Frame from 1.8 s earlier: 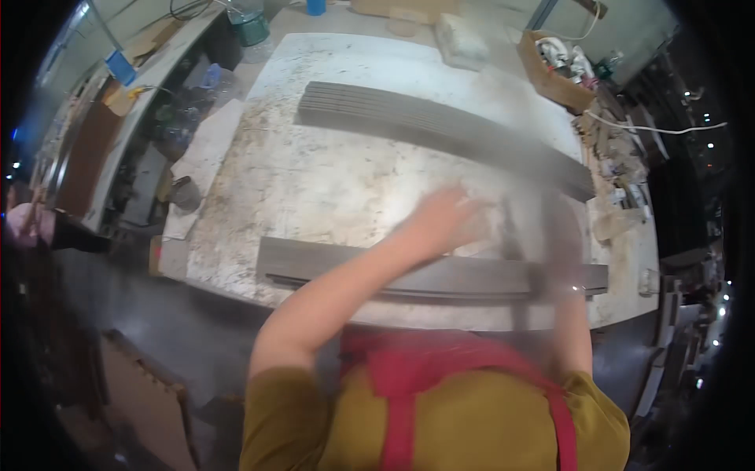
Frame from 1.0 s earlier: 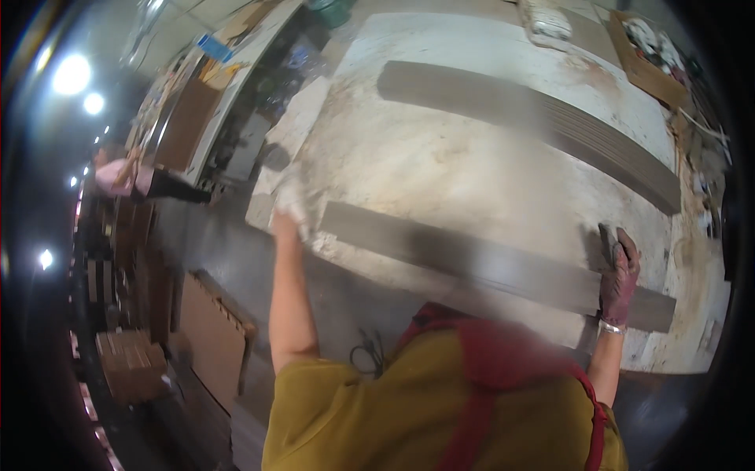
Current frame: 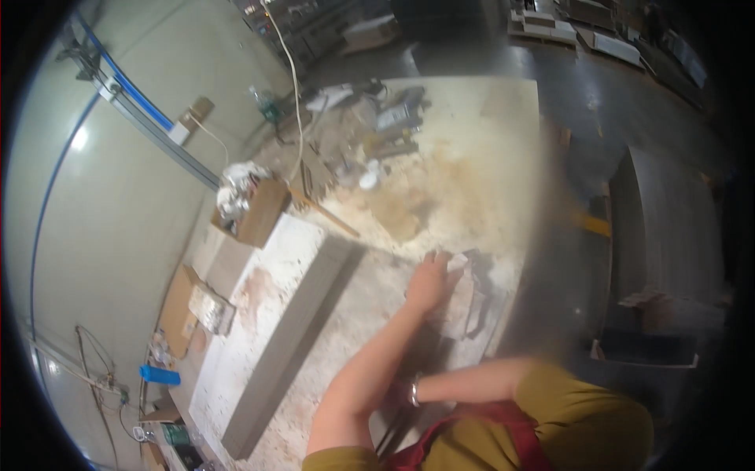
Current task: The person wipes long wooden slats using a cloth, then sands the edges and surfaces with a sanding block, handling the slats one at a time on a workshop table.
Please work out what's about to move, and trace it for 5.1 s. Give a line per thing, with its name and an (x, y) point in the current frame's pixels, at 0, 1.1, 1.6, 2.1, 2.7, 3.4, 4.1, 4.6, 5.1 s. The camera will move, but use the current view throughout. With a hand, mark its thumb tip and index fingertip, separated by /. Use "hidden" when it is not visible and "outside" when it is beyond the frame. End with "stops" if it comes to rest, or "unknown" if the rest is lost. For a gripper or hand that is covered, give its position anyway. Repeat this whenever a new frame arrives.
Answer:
stained white cloth: (465, 294) (292, 426) (292, 426) (280, 438) (280, 452) (279, 467) stops
gray sanding block: hidden hidden (375, 344) (371, 345) (366, 347) (466, 257) (444, 237) (482, 246) (461, 248)
long gray-brown wooden slat: (419, 353) (391, 423) (387, 434) (416, 378) (416, 378) (416, 378) (416, 378) hidden hidden
long gray-brown wooden slat: (295, 341) (295, 341) (295, 341) (295, 341) (330, 345) (309, 364) (403, 360) (403, 371) (403, 364)
left hand: (459, 271)/(447, 257) outside/(340, 461) outside/(344, 451) (294, 443)/(287, 436) (310, 410)/(285, 395) (285, 435)/(256, 411) (384, 450)/(345, 432) (384, 451)/(347, 431) (387, 440)/(353, 423)
right hand: (362, 382)/(355, 389) (361, 334)/(355, 329) (372, 338)/(368, 329) (374, 344)/(370, 335) (373, 349)/(367, 339) (484, 257)/(472, 248) (448, 237)/(445, 229) (489, 253)/(482, 241) (470, 258)/(459, 248)

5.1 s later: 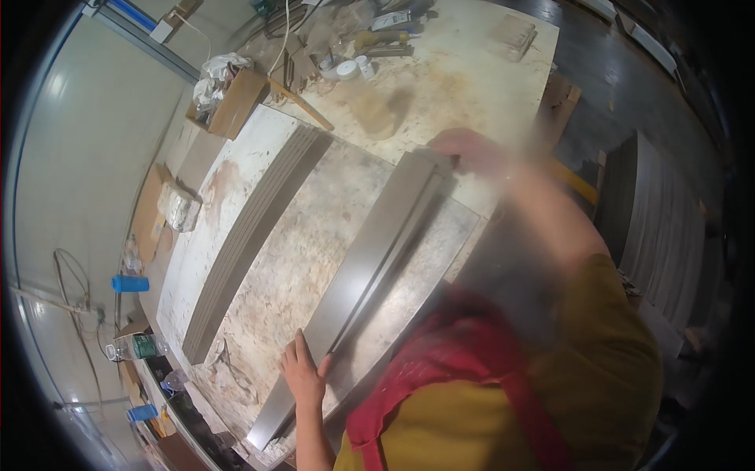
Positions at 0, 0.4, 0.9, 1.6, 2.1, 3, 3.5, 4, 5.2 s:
stained white cloth: (230, 377) (230, 377) (230, 377) (230, 377) (230, 377) (264, 362) (234, 406) (244, 374) (244, 374)
gray sanding block: (434, 157) (412, 139) (229, 431) (238, 427) (250, 416) (297, 286) (289, 289) (281, 292) (418, 149)
long gray-brown wooden slat: (357, 273) (334, 316) (298, 374) (293, 389) (299, 384) (308, 370) (308, 370) (337, 321) (351, 270)
left hand: (330, 356)/(297, 333) (340, 341)/(306, 319) (320, 370)/(288, 352) (312, 382)/(278, 361) (321, 380)/(301, 366) (285, 403)/(272, 392) (236, 422)/(230, 415) (328, 366)/(290, 338) (298, 337)/(292, 350)
right hand: (442, 170)/(432, 157) (421, 123)/(404, 127) (229, 433)/(226, 430) (236, 429)/(237, 425) (251, 410)/(247, 411) (296, 288)/(296, 270) (297, 291)/(295, 278) (285, 297)/(284, 283) (427, 149)/(422, 141)

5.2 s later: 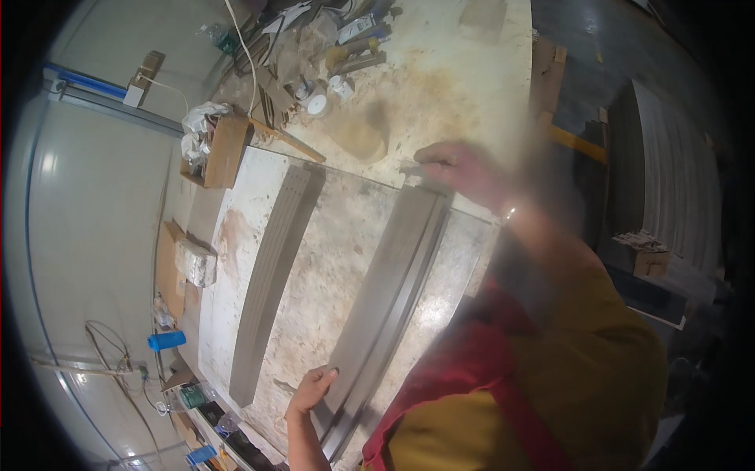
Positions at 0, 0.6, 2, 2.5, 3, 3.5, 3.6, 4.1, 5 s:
stained white cloth: (287, 394) (287, 394) (287, 394) (306, 402) (314, 445) (272, 358) (314, 299) (387, 207) (279, 371)
gray sanding block: (418, 171) (435, 180) (278, 452) (318, 313) (317, 328) (319, 328) (321, 321) (331, 278) (356, 183)
long gray-brown wooden slat: (377, 294) (403, 299) (378, 308) (396, 305) (396, 305) (396, 305) (396, 305) (396, 305) (382, 313)
left hand: (337, 370)/(334, 382) (351, 360)/(345, 372) (367, 384)/(340, 366) (292, 411)/(285, 402) (301, 451)/(298, 451) (255, 357)/(247, 339) (307, 299)/(299, 272) (373, 165)/(361, 159) (356, 392)/(332, 381)
right hand: (426, 170)/(420, 161) (439, 192)/(427, 175) (276, 451)/(274, 449) (316, 316)/(309, 301) (320, 331)/(313, 319) (329, 331)/(321, 322) (333, 335)/(324, 324) (323, 343)/(323, 338) (362, 181)/(357, 169)

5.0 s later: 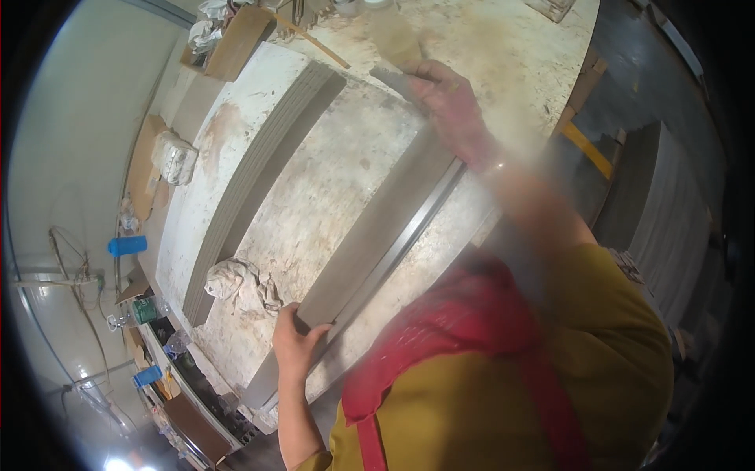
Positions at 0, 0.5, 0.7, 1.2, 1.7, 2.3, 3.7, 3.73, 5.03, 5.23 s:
stained white cloth: (243, 288) (243, 288) (243, 288) (229, 286) (224, 349) (226, 356) stops
gray sanding block: (395, 84) (405, 125) (354, 186) (397, 125) (402, 136) hidden (469, 102) (465, 101) (256, 399) (246, 413)
long gray-brown wooden slat: (360, 247) (365, 253) (371, 249) (364, 275) (359, 293) (345, 310) hidden hidden hidden hidden
long gray-brown wooden slat: (254, 194) (254, 194) (254, 194) (254, 194) (254, 194) (277, 201) (375, 238) (375, 237) (344, 282) (349, 280)
left hand: (326, 328)/(300, 310) (346, 333)/(309, 303) (344, 335)/(308, 305) (278, 287)/(258, 276) (248, 357)/(245, 355) (253, 270)/(228, 254) (338, 335)/(300, 306) (344, 330)/(307, 300) (329, 343)/(289, 318) (327, 336)/(289, 318)
right hand: (406, 82)/(399, 71) (418, 130)/(410, 116) (370, 188)/(361, 169) (415, 142)/(401, 128) (419, 128)/(394, 129) (406, 155)/(392, 132) (479, 99)/(472, 89) (474, 99)/(467, 87) (233, 369)/(222, 365) (246, 411)/(242, 411)

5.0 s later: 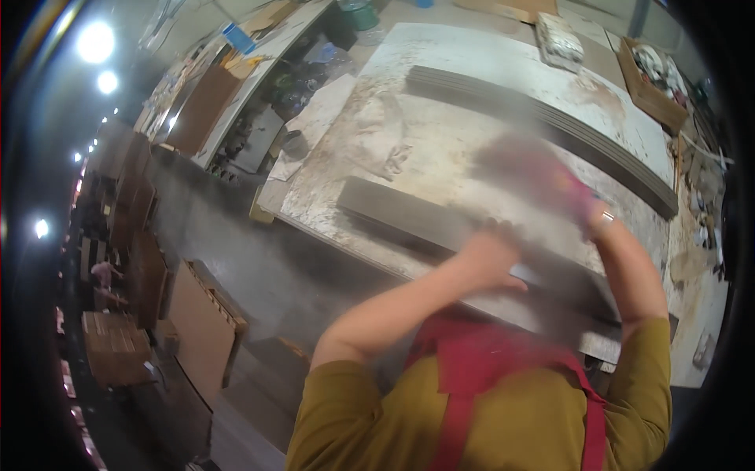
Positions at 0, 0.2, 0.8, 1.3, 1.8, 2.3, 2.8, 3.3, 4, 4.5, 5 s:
stained white cloth: (375, 139) (375, 139) (375, 139) (375, 139) (341, 141) (338, 206) (474, 110) (645, 331) (648, 242) stops
gray sanding block: (410, 209) (349, 188) hidden hidden (622, 264) (621, 263) (613, 242) (633, 251) (659, 262) (697, 341) (686, 342)
long gray-brown wooden slat: (501, 253) (503, 258) (504, 250) (510, 275) (510, 275) (510, 275) (510, 275) (510, 275) (510, 275) (564, 269) (544, 261)
left hand: (520, 287)/(539, 236) (534, 285)/(547, 240) (524, 289)/(546, 248) (476, 177)/(487, 145) (335, 128)/(336, 116) (338, 183)/(334, 170) (474, 94)/(483, 83) (662, 340)/(668, 333) (611, 245)/(625, 223) (570, 288)/(583, 266) (563, 273)/(572, 254)
right hand: (498, 185)/(489, 163) (356, 188)/(349, 180) (465, 154)/(461, 136) (627, 266)/(632, 255) (625, 270)/(630, 255) (624, 268)/(630, 253) (610, 256)/(617, 240) (602, 236)/(595, 239) (661, 269)/(660, 251) (697, 351)/(698, 340) (687, 351)/(689, 344)

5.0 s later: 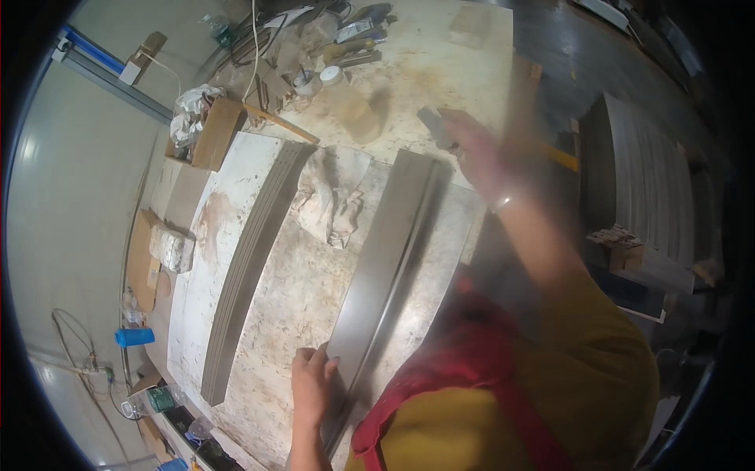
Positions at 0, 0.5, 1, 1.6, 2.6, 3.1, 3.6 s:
stained white cloth: (330, 195) (330, 195) (330, 195) (330, 195) (347, 207) (421, 156) (265, 200)
gray sanding block: (435, 127) (430, 152) (305, 301) outside (317, 318) hidden hidden
long gray-brown wooden slat: (372, 283) (374, 286) (379, 318) (356, 337) (385, 288) stops
left hand: (339, 363)/(324, 345) (368, 364)/(328, 338) (375, 364)/(327, 340) (361, 352)/(332, 335) (326, 220)/(321, 196) (417, 165)/(415, 153) (238, 204)/(227, 201)
right hand: (447, 124)/(441, 113) (444, 155)/(439, 143) (311, 306)/(300, 292) outside (328, 324)/(314, 311) (323, 326)/(314, 320) (324, 309)/(313, 299)

